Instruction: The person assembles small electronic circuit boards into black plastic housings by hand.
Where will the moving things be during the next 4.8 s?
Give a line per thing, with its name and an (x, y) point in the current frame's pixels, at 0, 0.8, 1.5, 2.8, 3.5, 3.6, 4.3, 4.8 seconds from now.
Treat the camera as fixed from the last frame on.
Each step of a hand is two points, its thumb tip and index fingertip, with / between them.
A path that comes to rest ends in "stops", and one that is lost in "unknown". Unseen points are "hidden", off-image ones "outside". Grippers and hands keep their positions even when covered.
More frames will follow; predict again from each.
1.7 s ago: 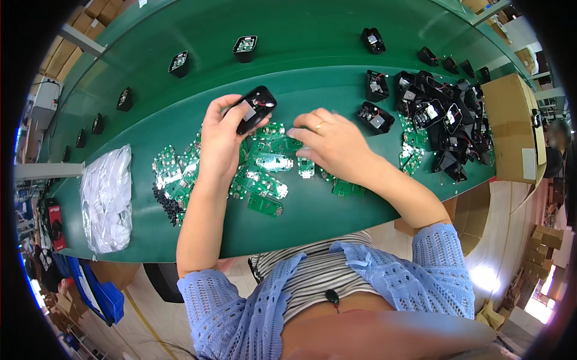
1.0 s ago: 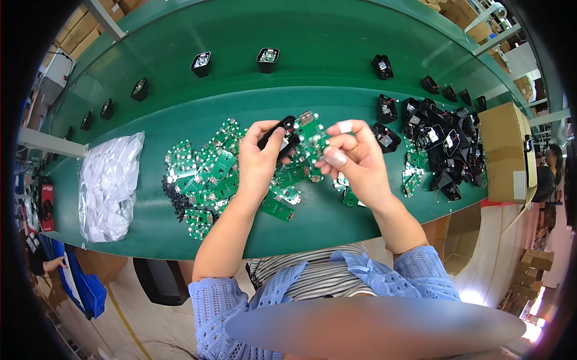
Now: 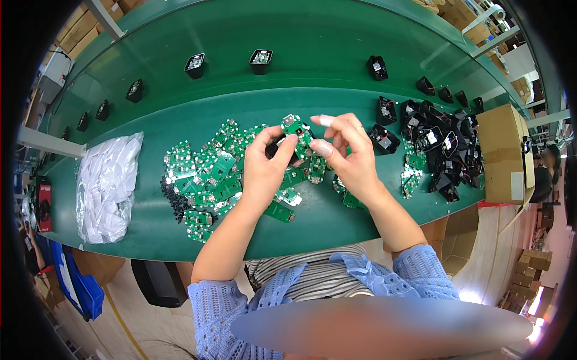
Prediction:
black plastic housing: (282, 148) (283, 146) (285, 148) (292, 147) (292, 151) (289, 148) (288, 140) (301, 135)
green circuit board: (298, 135) (294, 132) (299, 139) (304, 140) (309, 136) (308, 138) (295, 154) (304, 133)
left hand: (295, 135)/(291, 128) (296, 142)/(291, 136) (294, 148)/(288, 122) (298, 151)/(296, 126) (293, 145)/(292, 123) (290, 140)/(291, 127) (290, 141)/(285, 127) (296, 142)/(294, 121)
right hand: (318, 140)/(320, 126) (307, 151)/(311, 138) (316, 149)/(319, 140) (311, 150)/(319, 146) (318, 138)/(330, 115) (320, 139)/(330, 118) (304, 161)/(302, 154) (310, 140)/(316, 136)

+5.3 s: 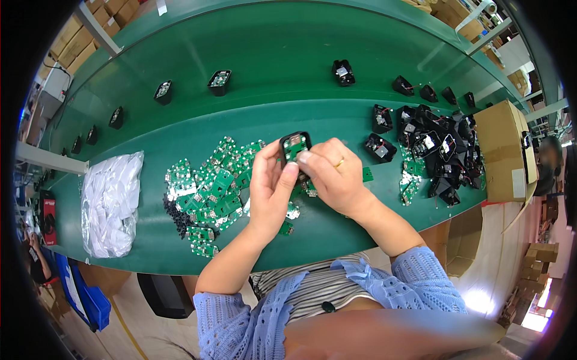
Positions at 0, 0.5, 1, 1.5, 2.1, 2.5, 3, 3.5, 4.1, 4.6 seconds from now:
black plastic housing: (296, 151) (306, 96) (276, 62) (270, 67) stops
green circuit board: (296, 150) (306, 94) (277, 60) (271, 63) stops
black plastic housing: (343, 73) (343, 73) (332, 71) (332, 117) (293, 162) (300, 165) (301, 165) (310, 162) (297, 169) (297, 166)
green circuit board: hidden (367, 171) (367, 171) (367, 171) (359, 164) (320, 180) (320, 179) (311, 168) (309, 171) (306, 164)
left hand: (293, 163)/(286, 140) (309, 91)/(306, 82) (293, 58)/(283, 50) (327, 108)/(329, 112) (290, 155)/(294, 152) (297, 158)/(303, 154) (297, 159)/(303, 155) (307, 166)/(307, 148) (305, 166)/(301, 148) (304, 168)/(307, 157)
right hand: (302, 162)/(305, 154) (314, 108)/(318, 83) (336, 78)/(330, 70) (343, 142)/(340, 132) (371, 169)/(369, 159) (344, 177)/(344, 168) (340, 178)/(343, 168) (324, 173)/(333, 159) (330, 163)/(331, 156) (317, 169)/(311, 130)

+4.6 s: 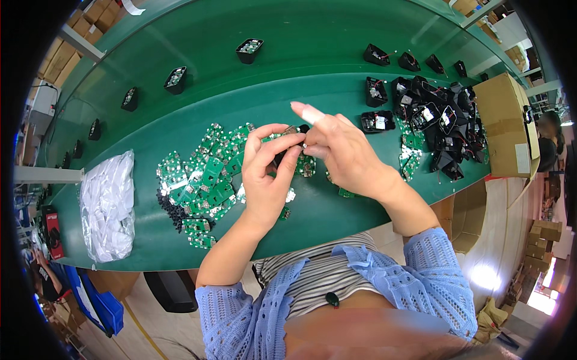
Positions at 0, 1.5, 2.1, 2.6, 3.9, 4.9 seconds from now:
green circuit board: (297, 144) (294, 144) (296, 142) (295, 140) (282, 147) (297, 137)
left hand: (296, 148)/(299, 136) (290, 152)/(281, 124) (290, 154)/(286, 128) (293, 152)/(286, 131) (277, 146)/(277, 127) (273, 138)/(283, 123)
right hand: (311, 148)/(299, 107) (312, 152)/(313, 143) (311, 156)/(312, 146) (301, 148)/(310, 142) (302, 157)/(287, 148) (308, 145)/(306, 134)

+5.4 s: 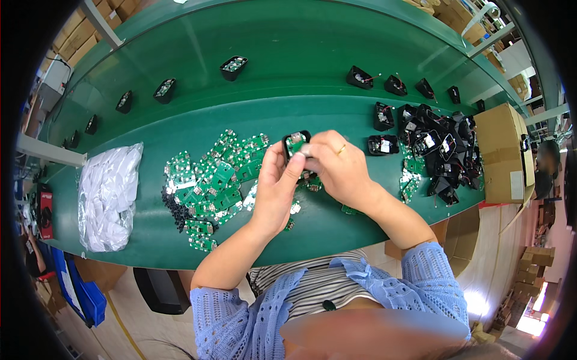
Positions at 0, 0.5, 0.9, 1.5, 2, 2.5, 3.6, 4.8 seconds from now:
black plastic housing: (297, 148) (320, 83) (298, 60) (281, 67) stops
green circuit board: (297, 147) (321, 81) (299, 58) (282, 63) stops
black plastic housing: (360, 78) (360, 78) (348, 80) (295, 143) (290, 155) (291, 156) (295, 153) (291, 158)
green circuit board: hidden (337, 160) (337, 160) (330, 158) (318, 145) (314, 141) (303, 153) (307, 160)
left hand: (292, 151)/(297, 140) (316, 80)/(312, 75) (310, 59)/(291, 48) (291, 136)/(296, 133) (290, 146)/(295, 142) (294, 147)/(297, 143) (298, 151)/(299, 134) (297, 154)/(300, 146)
right hand: (309, 163)/(306, 144) (325, 97)/(331, 74) (349, 91)/(350, 69) (346, 156)/(338, 147) (337, 154)/(333, 159) (331, 147)/(330, 155) (317, 153)/(322, 147) (321, 148)/(321, 148)

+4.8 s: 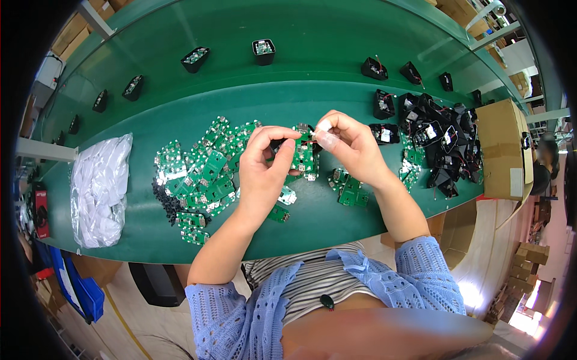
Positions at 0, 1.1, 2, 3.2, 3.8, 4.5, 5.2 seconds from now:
black plastic housing: (287, 147) (285, 141) (289, 136) (291, 141) (282, 127) (282, 138) (290, 134)
green circuit board: (304, 148) (302, 138) (302, 132) (305, 134) (277, 123) (292, 155) (309, 132)
left hand: (293, 142)/(297, 133) (294, 143)/(291, 124) (296, 144)/(287, 121) (298, 148)/(285, 119) (285, 137)/(268, 115) (280, 136)/(281, 121) (281, 137)/(287, 116)
right hand: (319, 136)/(319, 136) (314, 149)/(321, 142) (315, 149)/(322, 142) (317, 143)/(323, 135) (304, 139)/(309, 121) (297, 169)/(305, 139) (311, 136)/(321, 131)

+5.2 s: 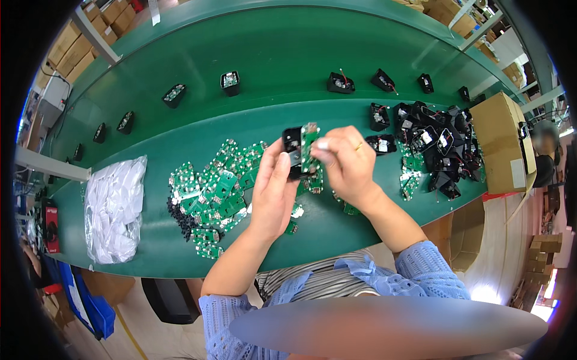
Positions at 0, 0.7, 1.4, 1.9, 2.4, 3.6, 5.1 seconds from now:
black plastic housing: (293, 152) (292, 149) (302, 83) (268, 71) stops
green circuit board: (309, 148) (293, 147) (304, 82) (270, 67) stops
black plastic housing: (341, 84) (341, 84) (341, 84) (335, 90) (307, 137) (297, 164) (304, 174)
left hand: (285, 155)/(289, 136) (291, 153)/(291, 138) (302, 75)/(298, 76) (315, 76)/(304, 70) (292, 143)/(289, 135) (299, 161)/(287, 155) (312, 171)/(311, 159)
right hand: (312, 152)/(320, 146) (305, 160)/(308, 141) (315, 91)/(317, 67) (331, 109)/(328, 80) (358, 190)/(353, 159) (346, 187)/(349, 180) (323, 168)/(325, 158)

